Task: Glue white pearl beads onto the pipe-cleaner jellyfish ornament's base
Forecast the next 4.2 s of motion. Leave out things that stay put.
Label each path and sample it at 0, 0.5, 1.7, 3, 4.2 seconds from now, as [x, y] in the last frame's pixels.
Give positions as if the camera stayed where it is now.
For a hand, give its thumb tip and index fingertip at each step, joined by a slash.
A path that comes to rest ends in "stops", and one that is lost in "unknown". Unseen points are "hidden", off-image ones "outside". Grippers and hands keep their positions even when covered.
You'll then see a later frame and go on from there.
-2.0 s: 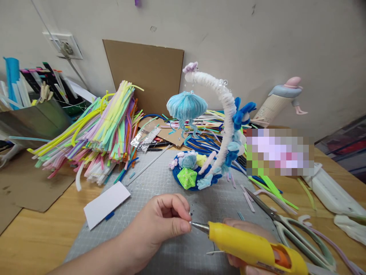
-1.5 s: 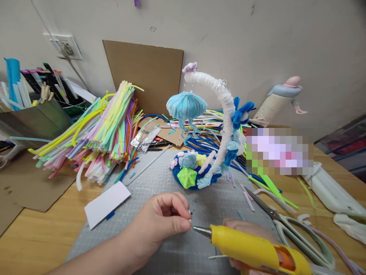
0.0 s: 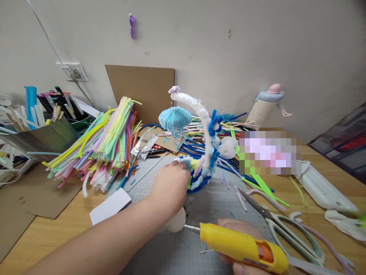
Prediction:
yellow hot glue gun: [242, 246] [243, 246] [237, 239] [237, 239] [237, 232]
left hand: [183, 181]/[185, 187] [182, 181]/[186, 187] [167, 222]/[171, 230] [167, 222]/[170, 227] [182, 210]/[182, 205]
right hand: [235, 270]/[232, 270] [237, 267]/[234, 268] [231, 262]/[225, 258] [233, 262]/[218, 265] [229, 253]/[224, 256]

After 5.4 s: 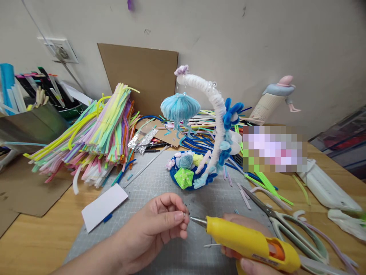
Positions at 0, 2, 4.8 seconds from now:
yellow hot glue gun: [252, 243] [253, 250] [255, 252]
white pearl bead: [186, 215] [187, 224] hidden
left hand: [187, 214]/[185, 212] [191, 224]/[185, 226] [189, 183]/[193, 188]
right hand: [247, 270]/[232, 264] outside outside/[234, 274]

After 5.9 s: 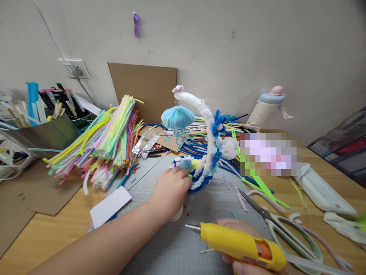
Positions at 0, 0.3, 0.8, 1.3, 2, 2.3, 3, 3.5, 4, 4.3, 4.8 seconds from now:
yellow hot glue gun: [241, 245] [241, 244] [240, 243] [241, 244] [240, 243] [241, 243] [239, 241] [254, 206] [233, 198] [233, 187] [228, 190]
pipe-cleaner jellyfish ornament: [193, 144] [193, 144] [193, 144] [193, 144] [193, 144] [193, 144] [193, 144] [193, 144] [189, 152] stops
left hand: [185, 185]/[187, 189] [186, 186]/[190, 181] [187, 184]/[190, 187] [187, 184]/[189, 189] [172, 178]/[188, 177] [173, 179]/[189, 178] [174, 167]/[175, 161] [168, 162]/[170, 157] [169, 156]/[171, 154] [165, 165]/[167, 163] [168, 159]/[170, 158]

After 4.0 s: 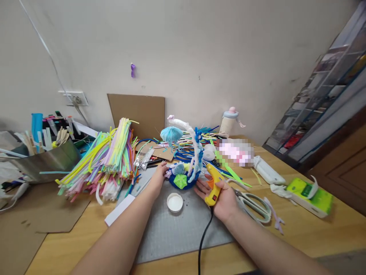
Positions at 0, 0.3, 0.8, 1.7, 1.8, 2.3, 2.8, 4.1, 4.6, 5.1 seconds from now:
yellow hot glue gun: [216, 183] [215, 178] [213, 181] [214, 183] [213, 181] [212, 175] [212, 179] [226, 211] [223, 209] [228, 215]
clear plastic bag of pearl beads: [144, 158] [144, 158] [144, 158] [144, 158] [144, 158] [144, 158] [144, 158] [148, 154] [143, 154] [116, 237]
left hand: [167, 163]/[168, 162] [165, 170]/[166, 170] [166, 166]/[167, 166] [164, 168]/[166, 168] [163, 170]/[166, 170] [162, 175]/[164, 174] [161, 173]/[162, 172] [147, 155]/[144, 151] [145, 149]/[139, 153] [131, 205]/[127, 222]
right hand: [215, 185]/[211, 175] [215, 171]/[208, 169] [212, 173]/[205, 173] [213, 174]/[206, 173] [212, 172]/[206, 172] [211, 167]/[206, 167] [212, 171]/[206, 171] [220, 204]/[229, 222] [222, 206]/[233, 221] [193, 256]/[186, 222]

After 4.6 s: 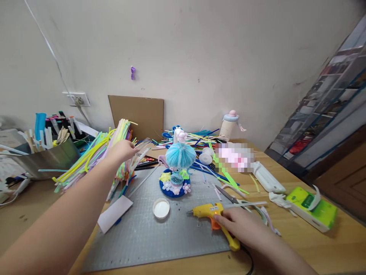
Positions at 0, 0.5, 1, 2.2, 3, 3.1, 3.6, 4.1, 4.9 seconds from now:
yellow hot glue gun: [216, 216] [218, 228] stops
clear plastic bag of pearl beads: [139, 156] [101, 242] [153, 261] [175, 251] [171, 258] [171, 258] [169, 271] outside [167, 253]
left hand: [141, 150]/[134, 154] [118, 208]/[113, 225] [129, 262]/[149, 234] [172, 241]/[172, 223] [177, 240]/[175, 244] [177, 241]/[175, 247] [164, 231]/[167, 232] [170, 247]/[177, 235] [157, 229]/[161, 239]
right hand: [215, 213]/[225, 229] [174, 265]/[170, 229] [169, 238]/[175, 255] [180, 247]/[175, 204] [178, 249]/[173, 213] [179, 249]/[174, 212] [179, 256]/[175, 209] [174, 251]/[174, 265] [183, 245]/[180, 252]

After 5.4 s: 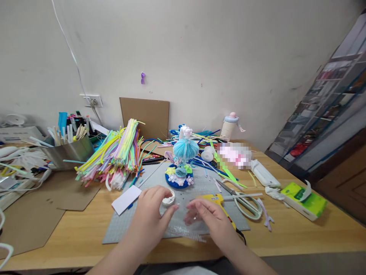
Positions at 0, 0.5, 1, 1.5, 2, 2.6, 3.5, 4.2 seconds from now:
clear plastic bag of pearl beads: [184, 224] [184, 224] [170, 218] [173, 225] [169, 225] [169, 222] [163, 221] [153, 220]
left hand: [175, 205]/[172, 199] [169, 202]/[170, 203] [173, 199]/[172, 208] [178, 200]/[178, 209] [172, 203]/[172, 212] [169, 201]/[170, 208] [167, 195]/[165, 203] [156, 192]/[152, 200]
right hand: [196, 201]/[187, 210] [194, 208]/[191, 214] [210, 202]/[203, 194] [183, 227]/[176, 230] [167, 225]/[167, 218] [167, 227]/[164, 221] [167, 223]/[165, 222] [154, 198]/[154, 208]

